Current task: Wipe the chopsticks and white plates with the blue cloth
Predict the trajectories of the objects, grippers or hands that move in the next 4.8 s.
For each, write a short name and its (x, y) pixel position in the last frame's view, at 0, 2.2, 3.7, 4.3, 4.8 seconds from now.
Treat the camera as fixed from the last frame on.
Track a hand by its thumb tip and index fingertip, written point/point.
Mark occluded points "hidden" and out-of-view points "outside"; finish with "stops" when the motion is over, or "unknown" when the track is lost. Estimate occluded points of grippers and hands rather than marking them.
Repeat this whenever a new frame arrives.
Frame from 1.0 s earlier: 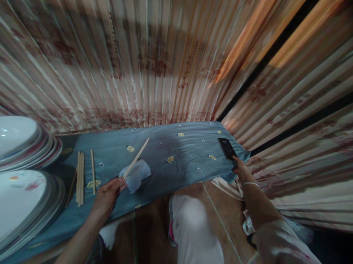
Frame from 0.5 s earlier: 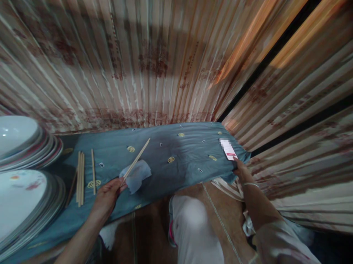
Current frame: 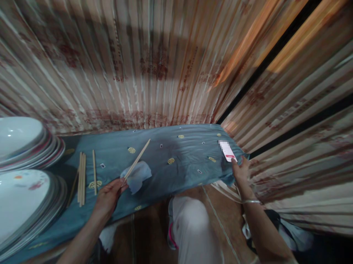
blue cloth: (138, 176) (136, 169) hidden (130, 180) (121, 204)
pair of wooden chopsticks: (136, 161) (133, 166) (136, 170) (128, 162) (105, 181)
left hand: (127, 179)/(125, 180) (124, 187)/(126, 194) (127, 191)/(130, 197) (117, 182)/(120, 184) (110, 181)/(114, 179)
right hand: (228, 156)/(231, 153) (132, 167)/(131, 168) unknown

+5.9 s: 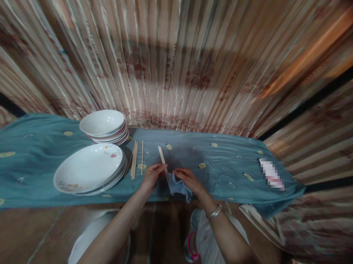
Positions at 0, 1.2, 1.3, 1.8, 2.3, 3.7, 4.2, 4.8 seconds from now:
blue cloth: (180, 187) (202, 173) (203, 172) (213, 172) (219, 173) (181, 174) (184, 171) (183, 167)
pair of wooden chopsticks: (165, 168) (200, 158) (202, 158) (214, 159) stops
pair of wooden chopsticks: hidden hidden hidden hidden hidden (142, 156) (151, 156) (157, 159)
left hand: (169, 165)/(167, 166) (177, 167)/(175, 163) (177, 167)/(174, 163) (171, 168)/(168, 163) (155, 168)/(156, 162) (146, 173)/(148, 164) (149, 169)/(154, 164) (152, 168)/(155, 165)
right hand: (174, 174)/(170, 176) (200, 161)/(200, 161) (202, 161)/(202, 161) (213, 162)/(215, 162) (218, 160)/(222, 161) (178, 160)/(177, 165) (182, 156)/(177, 160) (195, 152)/(181, 156)

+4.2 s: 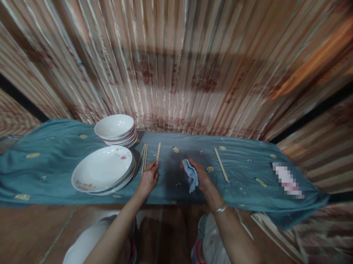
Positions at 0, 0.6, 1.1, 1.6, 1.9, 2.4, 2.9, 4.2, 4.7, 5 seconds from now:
blue cloth: (190, 175) (190, 170) (185, 168) (179, 167) (176, 164) hidden hidden hidden (174, 167) (187, 159)
pair of wooden chopsticks: (157, 159) (164, 162) (166, 165) (174, 155) (172, 153) (180, 156) (178, 157) (182, 171) (178, 160) (181, 168)
left hand: (156, 172)/(160, 167) (159, 171)/(162, 168) (157, 170)/(160, 171) (172, 169)/(172, 170) (170, 166)/(170, 169) (175, 172)/(175, 174) (174, 172)/(174, 174) (179, 179)/(179, 185) (173, 176)/(172, 179) (175, 177)/(174, 181)
right hand: (188, 159)/(183, 163) (202, 156)/(188, 159) (188, 159)/(186, 164) (179, 158)/(179, 167) (182, 155)/(175, 164) unknown

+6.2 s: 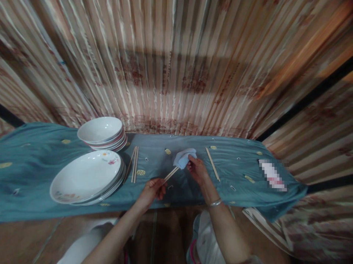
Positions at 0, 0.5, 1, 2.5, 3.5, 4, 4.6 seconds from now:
blue cloth: (184, 158) (164, 174) (182, 159) (183, 159) (160, 178) (160, 173) (166, 171)
pair of wooden chopsticks: (174, 171) (171, 164) (172, 171) (173, 173) (166, 171) (166, 165) (172, 164)
left hand: (166, 179)/(167, 186) (164, 180)/(163, 181) (164, 180)/(162, 184) (166, 186)/(166, 187) (157, 187)/(157, 190) (157, 179)/(158, 184) (164, 179)/(163, 183)
right hand: (188, 155)/(191, 158) (166, 172)/(168, 174) (185, 158)/(188, 160) (186, 158)/(188, 160) (161, 177)/(163, 180) (160, 172)/(161, 175) (169, 168)/(170, 171)

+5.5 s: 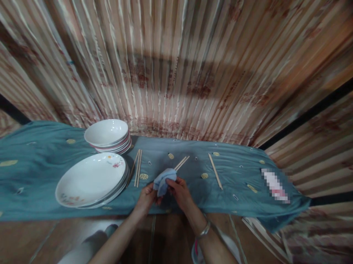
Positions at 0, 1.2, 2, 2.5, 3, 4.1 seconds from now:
blue cloth: (164, 180) hidden (160, 182) (183, 167) (162, 181) (172, 174)
pair of wooden chopsticks: (172, 173) (173, 183) (168, 173) (171, 180) (170, 172) (174, 173)
left hand: (163, 186)/(163, 192) (164, 193)/(164, 197) (157, 192)/(156, 197) (160, 189)/(160, 196) (160, 185)/(158, 193) (163, 188)/(163, 191)

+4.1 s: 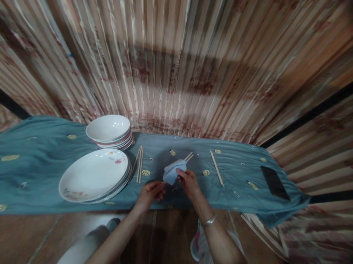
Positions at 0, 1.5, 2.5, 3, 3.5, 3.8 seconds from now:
blue cloth: (174, 171) hidden (159, 207) (159, 221) (175, 220) (182, 197)
pair of wooden chopsticks: (176, 169) (174, 170) (158, 185) (153, 184) (152, 184) (157, 185)
left hand: (165, 185)/(164, 187) (166, 185)/(165, 191) (161, 181)/(163, 182) (156, 178)/(156, 179) (153, 174)/(154, 176) (159, 176)/(160, 178)

